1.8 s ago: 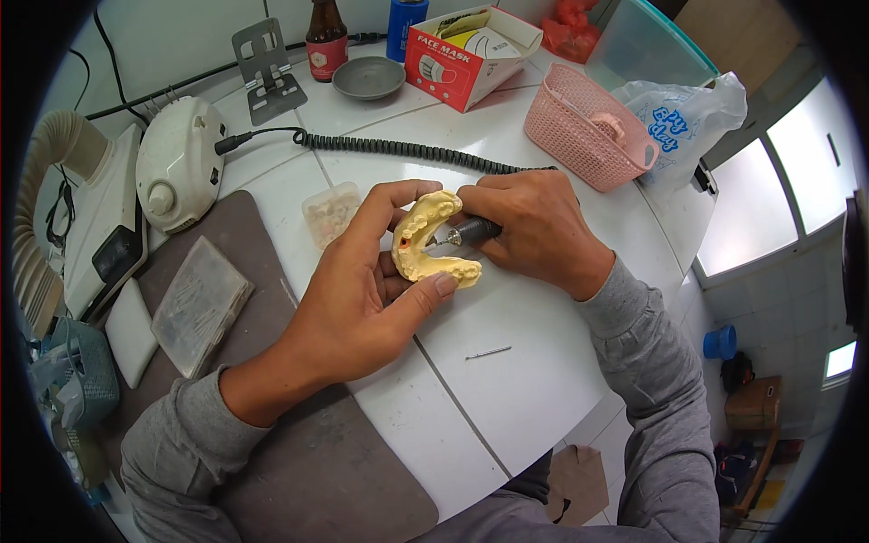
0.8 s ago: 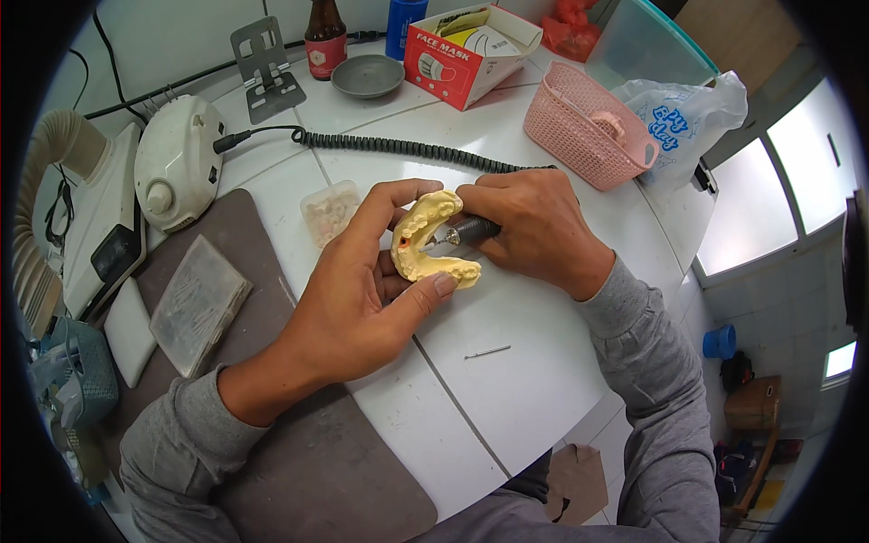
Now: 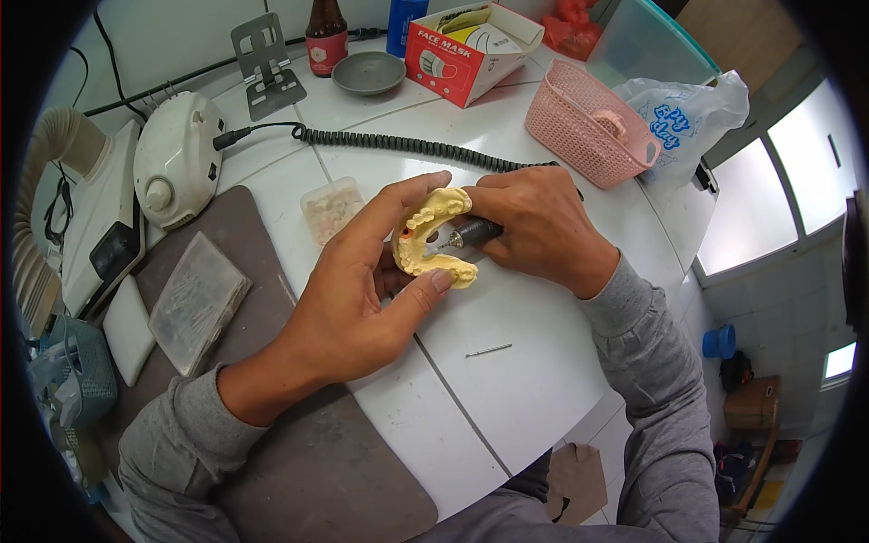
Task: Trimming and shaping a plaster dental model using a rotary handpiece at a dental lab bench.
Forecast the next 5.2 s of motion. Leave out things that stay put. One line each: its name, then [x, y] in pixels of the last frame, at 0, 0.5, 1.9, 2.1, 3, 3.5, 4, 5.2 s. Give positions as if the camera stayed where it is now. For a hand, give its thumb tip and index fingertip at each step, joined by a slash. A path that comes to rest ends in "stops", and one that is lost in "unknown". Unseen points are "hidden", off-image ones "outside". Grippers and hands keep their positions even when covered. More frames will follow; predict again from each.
left hand: [451, 279]/[447, 183] [449, 279]/[447, 182] [440, 271]/[440, 189] [439, 270]/[442, 186] [441, 273]/[439, 186] [436, 270]/[435, 185] [434, 265]/[433, 179] [433, 277]/[429, 184]

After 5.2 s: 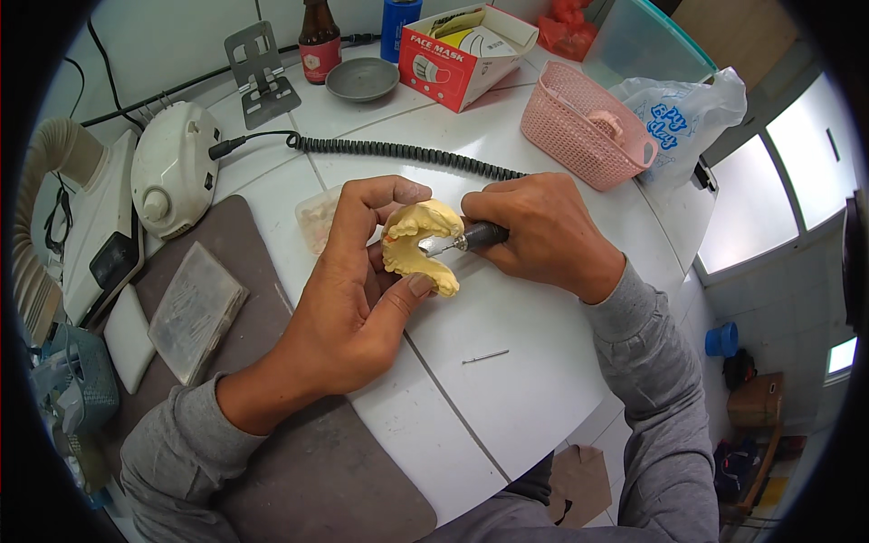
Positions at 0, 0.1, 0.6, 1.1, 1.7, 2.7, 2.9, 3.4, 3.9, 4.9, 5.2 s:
left hand: [428, 284]/[422, 191] [429, 281]/[420, 192] [432, 282]/[421, 192] [443, 283]/[437, 190] [446, 281]/[437, 195] [439, 285]/[432, 187] [443, 283]/[432, 190] [449, 283]/[434, 193] [444, 286]/[434, 192] stops

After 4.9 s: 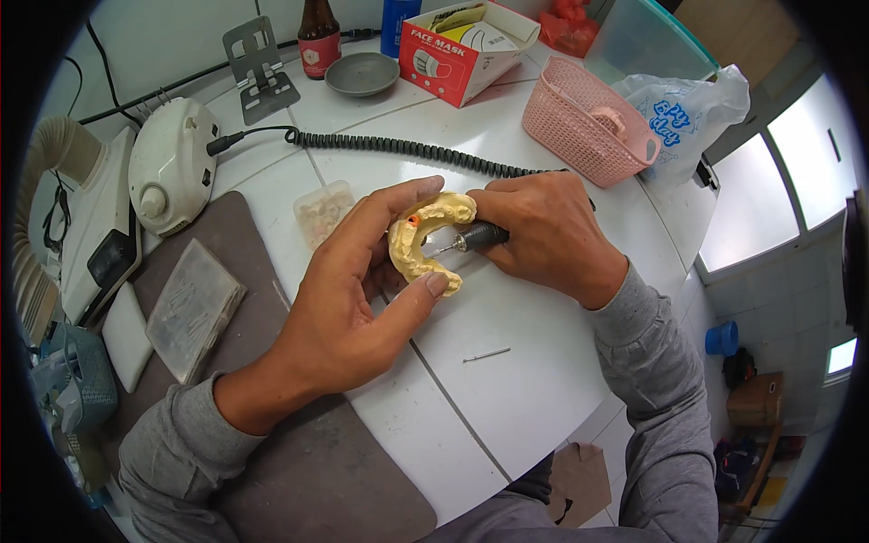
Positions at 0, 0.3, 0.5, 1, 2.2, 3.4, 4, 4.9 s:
yellow plaster dental model: [409, 239] [404, 238] [402, 235] [398, 229] [393, 224] [392, 230] [400, 229] [407, 235]
black rotary handpiece with coiled cord: [487, 235] [487, 236] [488, 239] [488, 236] [496, 279] [491, 279] [504, 286] [513, 286]
left hand: [443, 281]/[436, 187] [439, 282]/[433, 184] [437, 281]/[431, 184] [432, 274]/[423, 179] [414, 262]/[409, 174] [425, 271]/[415, 192] [433, 275]/[417, 184] [438, 282]/[425, 196]
right hand: [481, 232]/[483, 218] [482, 234]/[478, 218] [482, 233]/[476, 219] [482, 233]/[477, 221] [480, 277]/[429, 243] [480, 278]/[410, 230] [483, 282]/[424, 246] [502, 285]/[450, 257]

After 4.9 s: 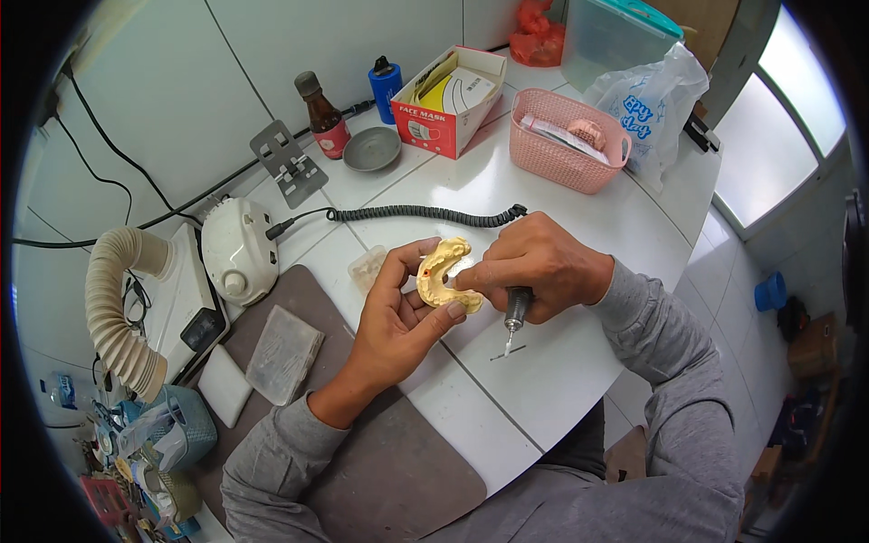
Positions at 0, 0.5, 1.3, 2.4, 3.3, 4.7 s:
black rotary handpiece with coiled cord: [519, 299] [510, 253] [489, 258] stops
right hand: [514, 298]/[464, 288] [487, 281]/[496, 246] [476, 270]/[497, 254] [473, 275]/[491, 258] stops

